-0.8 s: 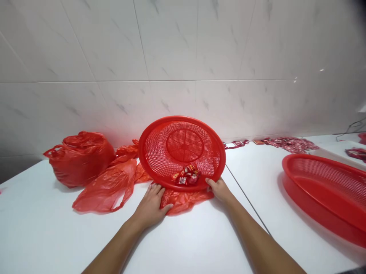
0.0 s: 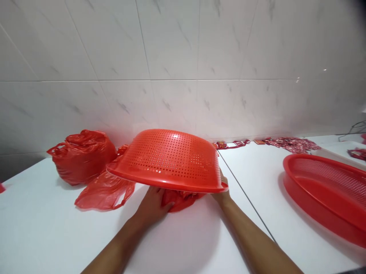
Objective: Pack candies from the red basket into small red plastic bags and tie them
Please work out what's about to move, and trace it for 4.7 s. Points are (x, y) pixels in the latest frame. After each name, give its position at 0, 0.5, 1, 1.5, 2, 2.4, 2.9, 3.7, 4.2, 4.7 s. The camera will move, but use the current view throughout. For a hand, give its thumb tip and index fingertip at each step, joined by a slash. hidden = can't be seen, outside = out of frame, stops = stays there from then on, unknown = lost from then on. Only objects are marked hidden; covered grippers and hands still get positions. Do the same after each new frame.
small red plastic basket: (170, 160) (243, 132) (251, 149) stops
small red plastic bag: (181, 200) (186, 189) (184, 189) (179, 189) (173, 178) (187, 206) (188, 186) (179, 188) (177, 179) (178, 182)
left hand: (172, 202)/(172, 182) (172, 202)/(170, 182) (160, 184)/(153, 175) (155, 181)/(151, 181) (140, 142)/(136, 132) (178, 159)/(182, 150) (185, 174)/(181, 151) (183, 153)/(191, 161) (173, 155)/(176, 158) (157, 167)/(156, 169)
right hand: (206, 179)/(208, 166) (235, 164)/(236, 163) (243, 161)/(244, 163) (205, 176)/(212, 179) (204, 141)/(204, 142) (166, 172)/(178, 182) (182, 149)/(184, 163) (186, 159)/(177, 164) (178, 163)/(170, 161) (199, 168)/(202, 172)

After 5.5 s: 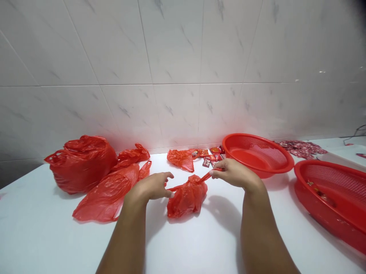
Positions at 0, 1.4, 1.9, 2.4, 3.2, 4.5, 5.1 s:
small red plastic bag: (187, 198) (193, 214) hidden hidden hidden hidden hidden
small red plastic bag: (181, 159) (181, 159) (181, 159) (180, 169) (199, 178) (200, 187) (206, 188)
left hand: (170, 196)/(173, 186) (191, 192)/(194, 200) unknown
right hand: (211, 174)/(215, 180) (203, 165)/(203, 176) (196, 164)/(197, 167) (187, 176)/(187, 177) (200, 185)/(197, 188) (195, 195)/(201, 195) (197, 196)/(203, 193)

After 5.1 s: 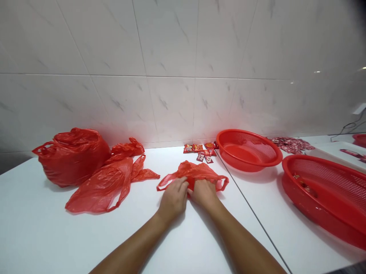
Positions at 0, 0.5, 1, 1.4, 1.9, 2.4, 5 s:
large red plastic basket: (331, 196) (331, 196) (331, 196) (331, 196) (331, 196) (331, 196) (300, 138)
small red plastic bag: (193, 177) (187, 180) (182, 191) (185, 194) (182, 187) (183, 199) (186, 205)
bunch of mixed wrapped candies: (305, 185) (305, 185) (305, 185) (305, 185) (305, 185) (305, 185) (245, 149)
left hand: (185, 192)/(191, 185) (181, 187)/(181, 185) (175, 191)/(174, 195) (177, 197)/(177, 193) (178, 192)/(173, 182) (175, 213)/(180, 207) (166, 191)/(169, 189)
right hand: (189, 188)/(195, 186) (192, 189)/(192, 184) (190, 201)/(188, 197) (196, 202)/(191, 192) unknown

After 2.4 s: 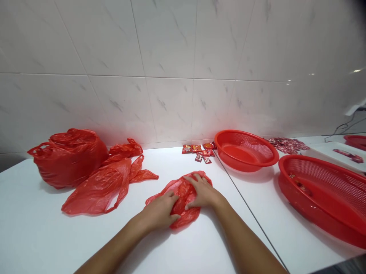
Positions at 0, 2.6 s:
large red plastic basket: (328, 196) (296, 138)
small red plastic bag: (182, 199) (189, 204)
bunch of mixed wrapped candies: (300, 184) (243, 150)
left hand: (175, 213)/(179, 208) (165, 191)/(168, 189)
right hand: (187, 212)/(186, 176) (279, 183)/(271, 174)

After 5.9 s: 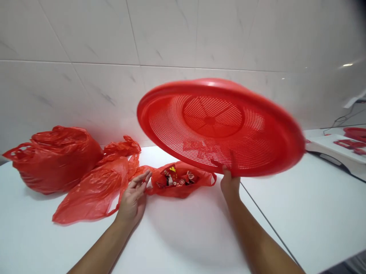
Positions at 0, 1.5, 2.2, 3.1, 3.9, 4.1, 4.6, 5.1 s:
large red plastic basket: (219, 127) (347, 180) (349, 174) stops
small red plastic bag: (178, 180) (181, 179) (169, 181) (201, 175) (197, 213) (199, 199) (210, 181) (206, 191)
left hand: (146, 183)/(145, 175) (156, 186)/(156, 182) (155, 195)/(143, 182) (156, 146)/(145, 131) (191, 165)/(187, 154) (191, 165)/(192, 162) (194, 171)/(194, 170) (207, 163)/(209, 152)
right hand: (225, 165)/(226, 160) (304, 176)/(301, 175) (199, 157)/(202, 169) (224, 144)/(223, 130) (177, 180)/(196, 195) (190, 157)/(194, 183) (204, 139)/(195, 159) (212, 158)/(203, 152)

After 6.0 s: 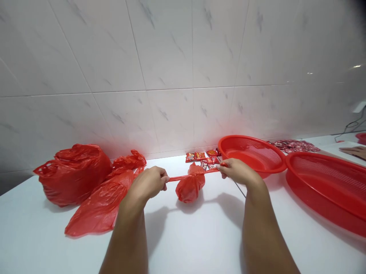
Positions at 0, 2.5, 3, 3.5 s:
flat red plastic bag: (102, 204) (102, 204) (102, 204) (127, 216)
right hand: (216, 168)/(224, 177) (210, 183)/(207, 173) outside (196, 200)/(185, 185)

